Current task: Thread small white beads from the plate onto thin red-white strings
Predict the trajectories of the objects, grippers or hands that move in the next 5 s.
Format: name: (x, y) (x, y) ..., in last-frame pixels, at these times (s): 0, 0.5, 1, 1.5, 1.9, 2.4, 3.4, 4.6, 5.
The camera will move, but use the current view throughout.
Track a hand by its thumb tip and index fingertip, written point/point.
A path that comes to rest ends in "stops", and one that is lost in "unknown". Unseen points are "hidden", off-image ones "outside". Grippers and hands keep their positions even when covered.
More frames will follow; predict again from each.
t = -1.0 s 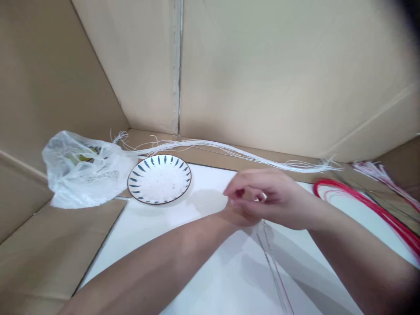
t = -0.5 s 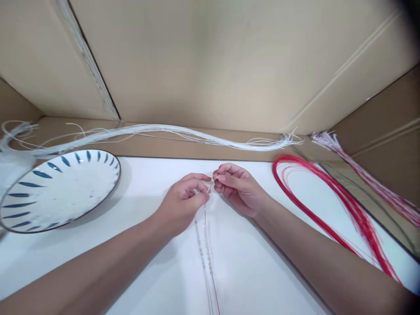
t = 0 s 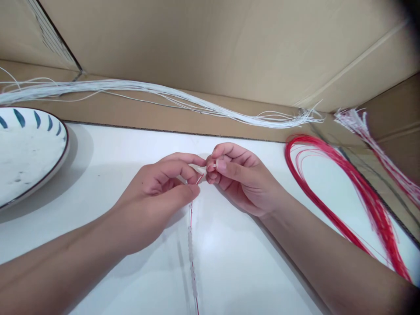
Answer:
red-white strings with small white beads: (191, 241) (187, 244) (186, 244) (184, 246) (187, 245) (191, 246) (194, 248) (198, 247) (198, 235)
left hand: (198, 186)/(194, 200) (198, 188)/(194, 201) (198, 190)/(198, 201) (198, 189)/(196, 204) (199, 187)/(199, 200) (206, 185)/(200, 199) (206, 188)/(206, 198) (212, 183)/(209, 193) (209, 190)/(202, 198)
right hand: (215, 163)/(217, 158) (206, 174)/(208, 167) (203, 176)/(206, 169) (202, 180)/(205, 172) (201, 185)/(203, 170) (201, 179)/(203, 158) (201, 184)/(202, 154) (202, 184)/(214, 165) (207, 161)/(217, 146)

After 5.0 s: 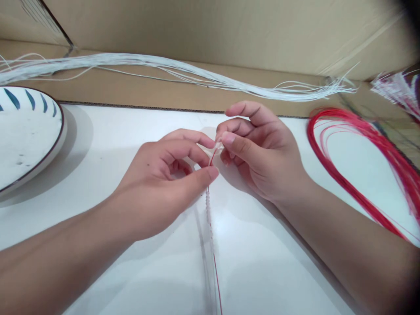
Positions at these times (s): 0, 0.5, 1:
red-white strings with small white beads: (209, 217) (202, 214) (198, 217)
left hand: (220, 169)/(212, 177) (207, 153)/(203, 168) (203, 158)/(204, 178)
right hand: (217, 135)/(229, 118) (209, 156)/(196, 163) (222, 127)/(228, 126)

